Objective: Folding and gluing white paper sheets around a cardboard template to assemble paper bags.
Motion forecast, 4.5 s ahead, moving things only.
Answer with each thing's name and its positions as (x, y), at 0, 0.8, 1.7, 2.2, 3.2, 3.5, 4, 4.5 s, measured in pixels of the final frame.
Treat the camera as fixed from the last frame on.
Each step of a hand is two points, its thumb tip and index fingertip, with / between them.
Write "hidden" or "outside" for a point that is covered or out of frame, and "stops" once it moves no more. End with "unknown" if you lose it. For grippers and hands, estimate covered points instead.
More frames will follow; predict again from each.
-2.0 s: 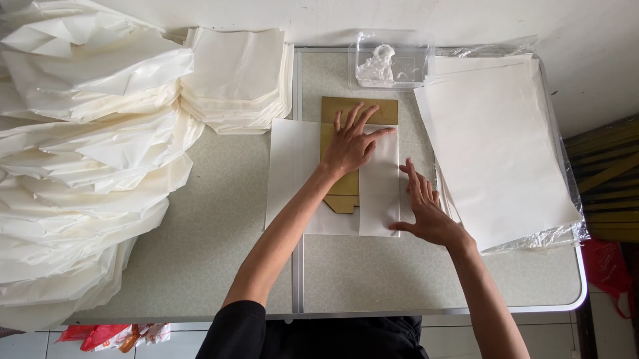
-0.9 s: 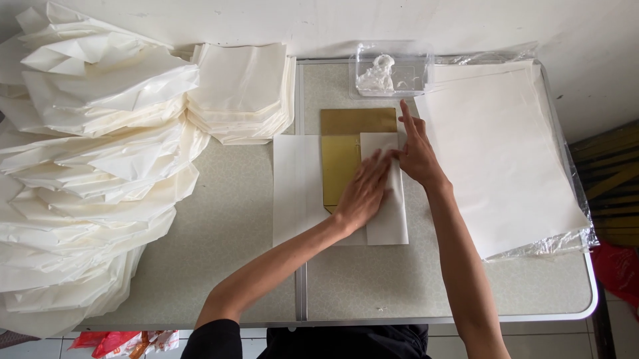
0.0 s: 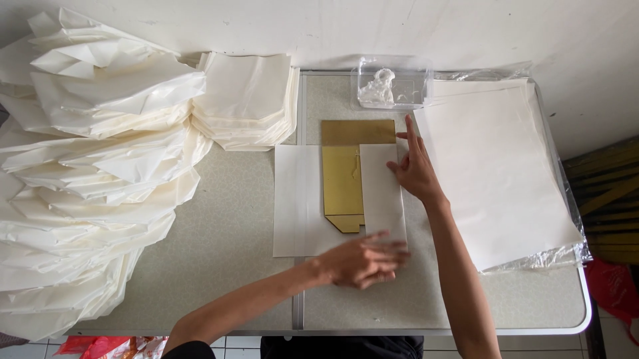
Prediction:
left hand: (394, 280)/(407, 266) (365, 188)/(368, 175) (361, 186)/(368, 177) (361, 186)/(364, 174) (361, 186)/(361, 177) (360, 185)/(362, 176) (360, 187)/(363, 170) (360, 187)/(356, 152)
right hand: (392, 166)/(408, 117) (377, 160)/(367, 156) (382, 161)/(366, 144) (383, 161)/(363, 147) (389, 162)/(366, 138) (391, 162)/(367, 141) (390, 161)/(366, 150) (392, 157)/(367, 169)

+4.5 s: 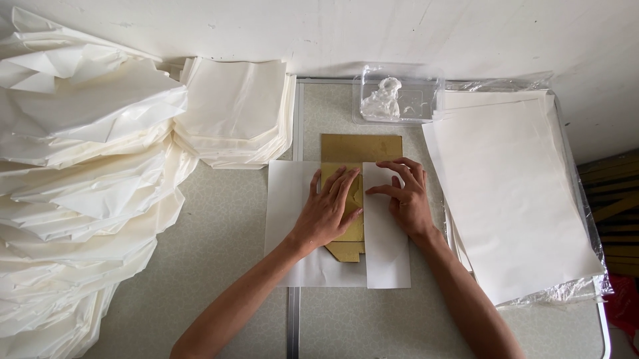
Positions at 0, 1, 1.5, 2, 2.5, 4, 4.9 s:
left hand: (361, 210)/(357, 171) (361, 209)/(357, 172) (361, 210)/(357, 171) (361, 209)/(361, 176) (361, 209)/(364, 178) (360, 209)/(369, 187) (359, 205)/(369, 186)
right hand: (397, 178)/(369, 190) (397, 182)/(371, 166) (400, 184)/(374, 154) (397, 187)/(367, 194) (395, 193)/(366, 205) (397, 178)/(373, 164) (375, 121)/(376, 111)

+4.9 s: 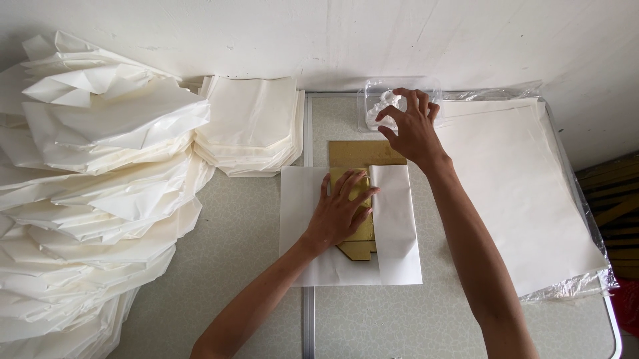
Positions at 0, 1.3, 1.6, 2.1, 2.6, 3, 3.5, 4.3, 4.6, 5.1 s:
right hand: (380, 130)/(382, 121) (395, 203)/(381, 201) (396, 209)/(377, 207) (403, 205)/(379, 203) (407, 208)/(384, 194) (405, 208)/(383, 187) (411, 213)/(382, 204) (406, 213)/(377, 212) (405, 216)/(376, 211) (410, 203)/(397, 191)

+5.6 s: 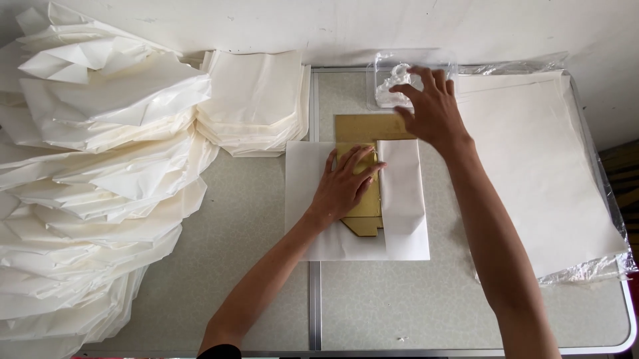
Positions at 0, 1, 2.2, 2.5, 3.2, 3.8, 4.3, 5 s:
right hand: (398, 110)/(395, 92) (389, 181)/(381, 174) (407, 211)/(378, 206) (418, 205)/(388, 200) (416, 210)/(385, 207) (426, 192)/(402, 184) (406, 108)/(395, 97) (396, 107)/(390, 92)

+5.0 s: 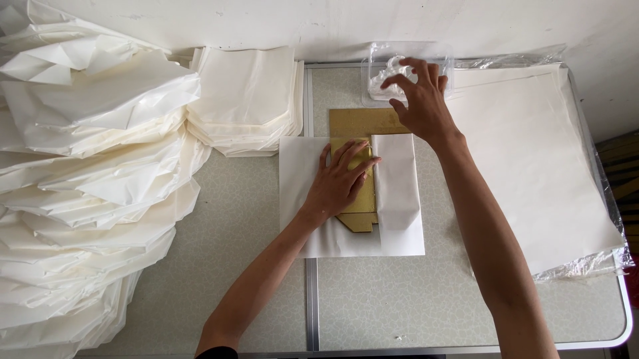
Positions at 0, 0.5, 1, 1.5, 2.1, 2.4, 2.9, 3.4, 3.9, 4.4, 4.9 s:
left hand: (364, 173)/(377, 158) (364, 174)/(378, 159) (365, 174)/(379, 161) (364, 175)/(380, 160) (364, 175)/(379, 162) (365, 174)/(380, 161) (365, 174)/(380, 161) (365, 174)/(380, 160) (373, 177)/(374, 143) (380, 201)/(383, 168) (380, 195)/(385, 165)
right hand: (392, 104)/(385, 88) (394, 177)/(385, 172) (400, 216)/(382, 218) (408, 211)/(382, 210) (416, 221)/(386, 220) (414, 205)/(387, 208) (417, 213)/(384, 218) (410, 218)/(384, 220) (413, 213)/(384, 216) (391, 232)/(384, 214) (399, 245)/(385, 233)

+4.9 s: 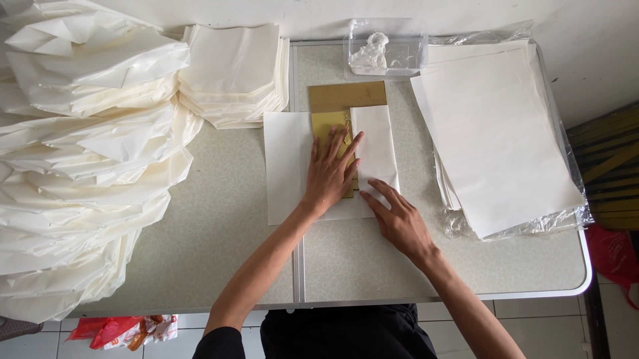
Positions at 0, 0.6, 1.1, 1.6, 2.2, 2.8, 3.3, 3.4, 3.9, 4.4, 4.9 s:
left hand: (359, 161)/(363, 133) (358, 160)/(360, 131) (358, 161)/(361, 132) (348, 155)/(349, 128) (347, 152)/(348, 124) (347, 153)/(347, 124) (346, 154)/(360, 137) stops
right hand: (375, 205)/(363, 194) (391, 190)/(363, 193) (385, 209)/(356, 217) (376, 102)/(371, 82) (372, 73)/(358, 67) (367, 75)/(362, 54) (372, 189)/(360, 190) (375, 189)/(362, 194) (384, 199)/(363, 212) (384, 188)/(360, 195) (390, 187)/(363, 191)

